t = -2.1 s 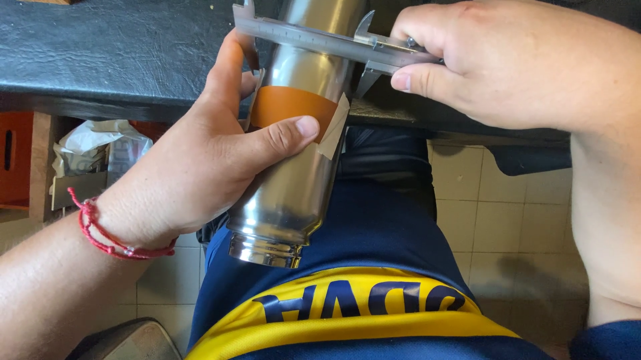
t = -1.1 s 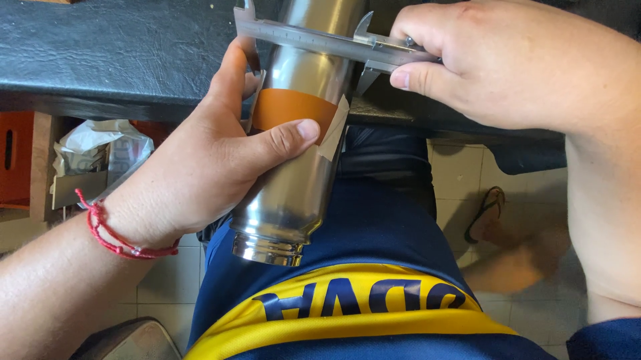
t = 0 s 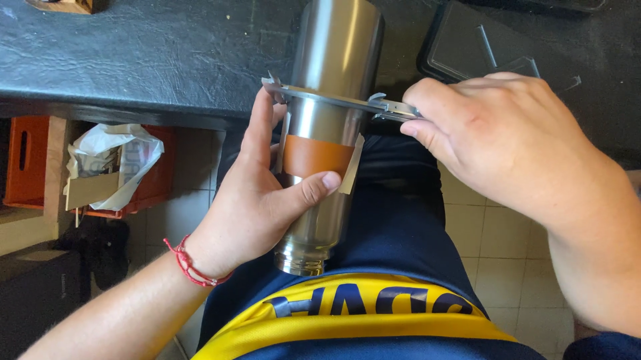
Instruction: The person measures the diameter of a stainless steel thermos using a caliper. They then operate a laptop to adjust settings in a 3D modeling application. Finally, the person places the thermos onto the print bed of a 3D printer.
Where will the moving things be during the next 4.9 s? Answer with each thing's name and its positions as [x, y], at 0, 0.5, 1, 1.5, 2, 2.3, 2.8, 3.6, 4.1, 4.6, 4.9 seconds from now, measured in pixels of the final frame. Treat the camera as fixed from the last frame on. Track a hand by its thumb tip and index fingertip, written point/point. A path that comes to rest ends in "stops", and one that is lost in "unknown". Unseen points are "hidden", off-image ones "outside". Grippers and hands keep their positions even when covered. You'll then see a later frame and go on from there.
metal caliper: [366, 105] [360, 108] [362, 110] [365, 108] [366, 109] [364, 109] [367, 108] [371, 97] [370, 94] [376, 97] [375, 98]
left hand: [332, 181]/[265, 88] [274, 135]/[268, 92] [274, 90]/[285, 88] [272, 91]/[281, 87] [273, 92]/[279, 85] [275, 91]/[281, 82] [276, 93]/[283, 82] [277, 98]/[282, 90] [277, 98]/[282, 88] [278, 98]/[287, 89] [278, 98]/[287, 89]
right hand: [410, 130]/[432, 109] [405, 137]/[428, 120] [404, 139]/[428, 121] [411, 137]/[436, 122] [413, 139]/[435, 125] [410, 139]/[435, 126] [409, 137]/[433, 122] [414, 122]/[445, 111] [414, 121]/[443, 106] [417, 122]/[442, 109] [420, 122]/[435, 103]

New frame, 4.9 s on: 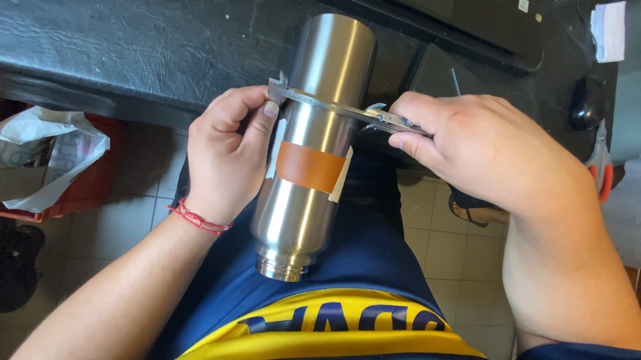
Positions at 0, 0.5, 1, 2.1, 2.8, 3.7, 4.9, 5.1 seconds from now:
stainless steel thermos: [314, 147] [314, 147] [323, 139] [345, 122] [344, 123] [346, 126] [358, 130] [362, 134]
metal caliper: [363, 116] [364, 117] [374, 89] [391, 62] [387, 61] [384, 64] [382, 67] [392, 57]
left hand: [269, 103]/[280, 96] [264, 139]/[281, 116] [276, 145]/[326, 151] [281, 129]/[338, 142] [283, 133]/[338, 141] [283, 135]/[338, 147] [297, 144]/[338, 134] [302, 150]/[332, 122]
right hand: [399, 142]/[412, 128] [400, 145]/[411, 130] [412, 121]/[431, 112] [419, 87]/[448, 97] [418, 89]/[448, 98] [417, 90]/[446, 100] [418, 88]/[441, 96] [431, 85]/[435, 79]

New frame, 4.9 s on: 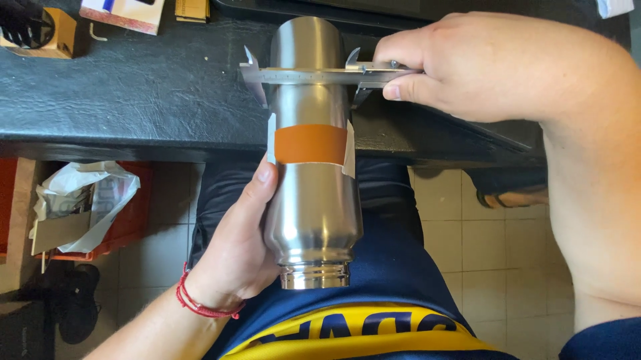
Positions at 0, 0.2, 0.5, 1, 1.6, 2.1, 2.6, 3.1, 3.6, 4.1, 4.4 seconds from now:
stainless steel thermos: [311, 149] [313, 153] [312, 167] [209, 87] [222, 48] outside outside stops
metal caliper: [351, 77] [358, 66] [432, 42] [552, 139] [487, 174] [470, 177] [488, 153] [455, 191] [446, 213] [457, 215] [469, 207]
left hand: [271, 167]/[316, 148] [275, 171]/[308, 138] [288, 214]/[288, 133] [177, 194]/[179, 25] [156, 67]/[239, 18] [272, 57]/[285, 21] [331, 47]/outside [418, 153]/[406, 180] [419, 202]/[403, 214] [426, 205]/[412, 219] [439, 164]/[443, 139]
right hand: [389, 91]/[414, 94] [400, 85]/[406, 78] [463, 82]/[467, 79] [524, 185]/[507, 174] [487, 211]/[473, 217] [475, 212]/[465, 219] [484, 193]/[467, 197] [446, 220]/[448, 227] [430, 226]/[437, 229] [441, 226]/[437, 214] [455, 218]/[461, 200]

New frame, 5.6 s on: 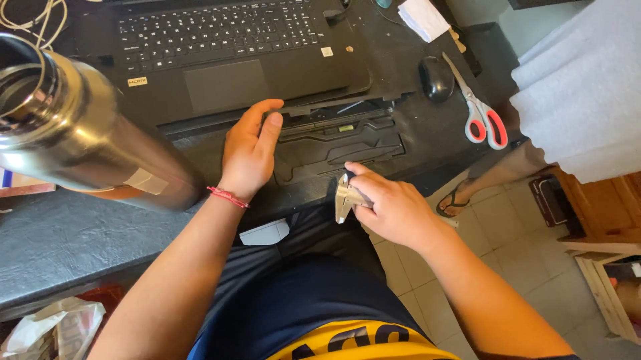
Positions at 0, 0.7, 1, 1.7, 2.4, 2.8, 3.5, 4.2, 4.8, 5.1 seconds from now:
metal caliper: [359, 198] [341, 152] [328, 143] [326, 145] [325, 146] [326, 145] hidden hidden hidden hidden
black plastic caliper case: [339, 143] [333, 132] [330, 131] [331, 133] [333, 134] [337, 135] [340, 153] [333, 147] stops
left hand: [275, 117]/[280, 102] [266, 116]/[280, 110] [266, 116]/[280, 109] [266, 115]/[280, 111] [269, 116]/[282, 111] [268, 124]/[285, 114] [320, 182]/[331, 157] stops
right hand: [360, 208]/[354, 191] [315, 164]/[297, 145] [302, 158]/[289, 139] [301, 164]/[297, 153] [304, 161]/[301, 152] [320, 159]/[313, 152] [377, 159]/[373, 144] stops

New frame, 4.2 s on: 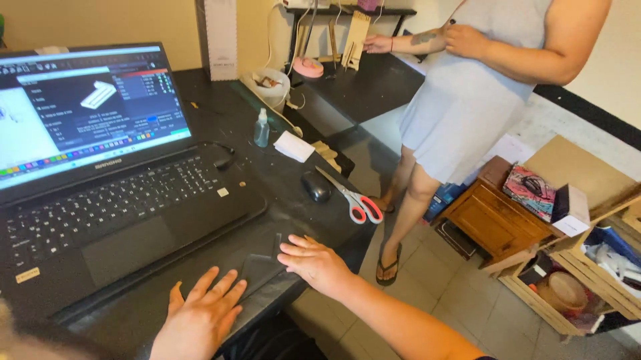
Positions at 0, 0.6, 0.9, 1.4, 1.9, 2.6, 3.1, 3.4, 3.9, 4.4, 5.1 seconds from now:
black computer mouse: [316, 186] [316, 186] [316, 186] [316, 186] [316, 186] [307, 188] [304, 188] [303, 188] stops
left hand: [238, 311]/[244, 284] [239, 311]/[245, 284] [239, 309]/[245, 283] [236, 310]/[247, 280] [212, 313]/[228, 282] [201, 331]/[227, 293] [211, 325]/[228, 294] outside/[305, 359] outside outside/[327, 357] outside/[328, 355]
right hand: [288, 272]/[279, 259] [288, 271]/[279, 259] [289, 271]/[279, 258] [288, 271]/[279, 259] [274, 248]/[269, 244] [300, 192]/[304, 176] [299, 193]/[300, 176] stops

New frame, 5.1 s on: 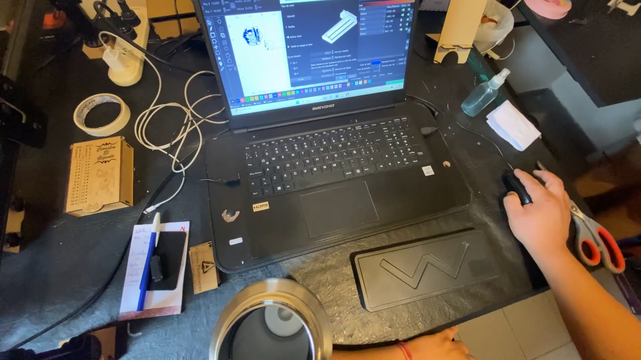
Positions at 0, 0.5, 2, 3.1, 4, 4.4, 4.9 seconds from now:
right hand: [515, 193]/[518, 172] [516, 193]/[518, 173] [378, 164]/[379, 133] [509, 191]/[519, 171] [514, 191]/[523, 173] stops

